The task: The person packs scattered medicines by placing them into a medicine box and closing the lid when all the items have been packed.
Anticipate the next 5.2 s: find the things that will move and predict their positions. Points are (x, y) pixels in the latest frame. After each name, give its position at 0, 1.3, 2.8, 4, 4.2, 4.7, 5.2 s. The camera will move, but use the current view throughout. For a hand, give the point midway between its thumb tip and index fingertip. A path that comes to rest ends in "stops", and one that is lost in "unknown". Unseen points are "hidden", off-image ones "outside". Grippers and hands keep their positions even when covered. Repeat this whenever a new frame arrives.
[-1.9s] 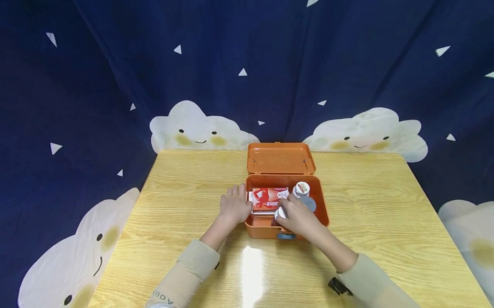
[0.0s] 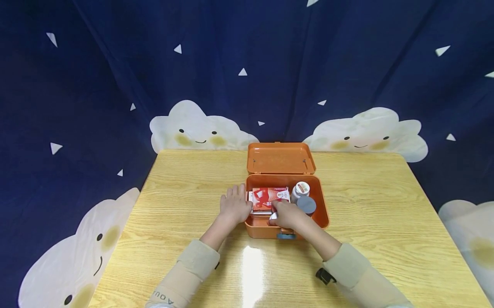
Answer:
orange medicine box lid: (280, 158) (280, 158) (280, 158) (281, 153) (281, 151) (281, 145) (284, 145)
right hand: (273, 220) (294, 164) (307, 160) (311, 156) (313, 152) (321, 143) (323, 132)

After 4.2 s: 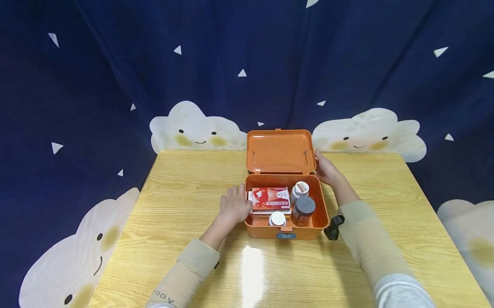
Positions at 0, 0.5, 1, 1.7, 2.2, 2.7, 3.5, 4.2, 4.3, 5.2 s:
orange medicine box lid: (281, 151) (281, 146) (283, 145) (285, 151) (286, 157) (286, 161) (287, 171) (288, 183) (288, 185) (287, 198)
left hand: (249, 195) (249, 194) (248, 194) (249, 194) (249, 194) (244, 177) (254, 163) (258, 180) (259, 183) (258, 204)
right hand: (312, 152) (320, 143) (322, 132) (323, 132) (325, 145) (326, 154) (326, 165) (326, 181) (325, 184) (323, 207)

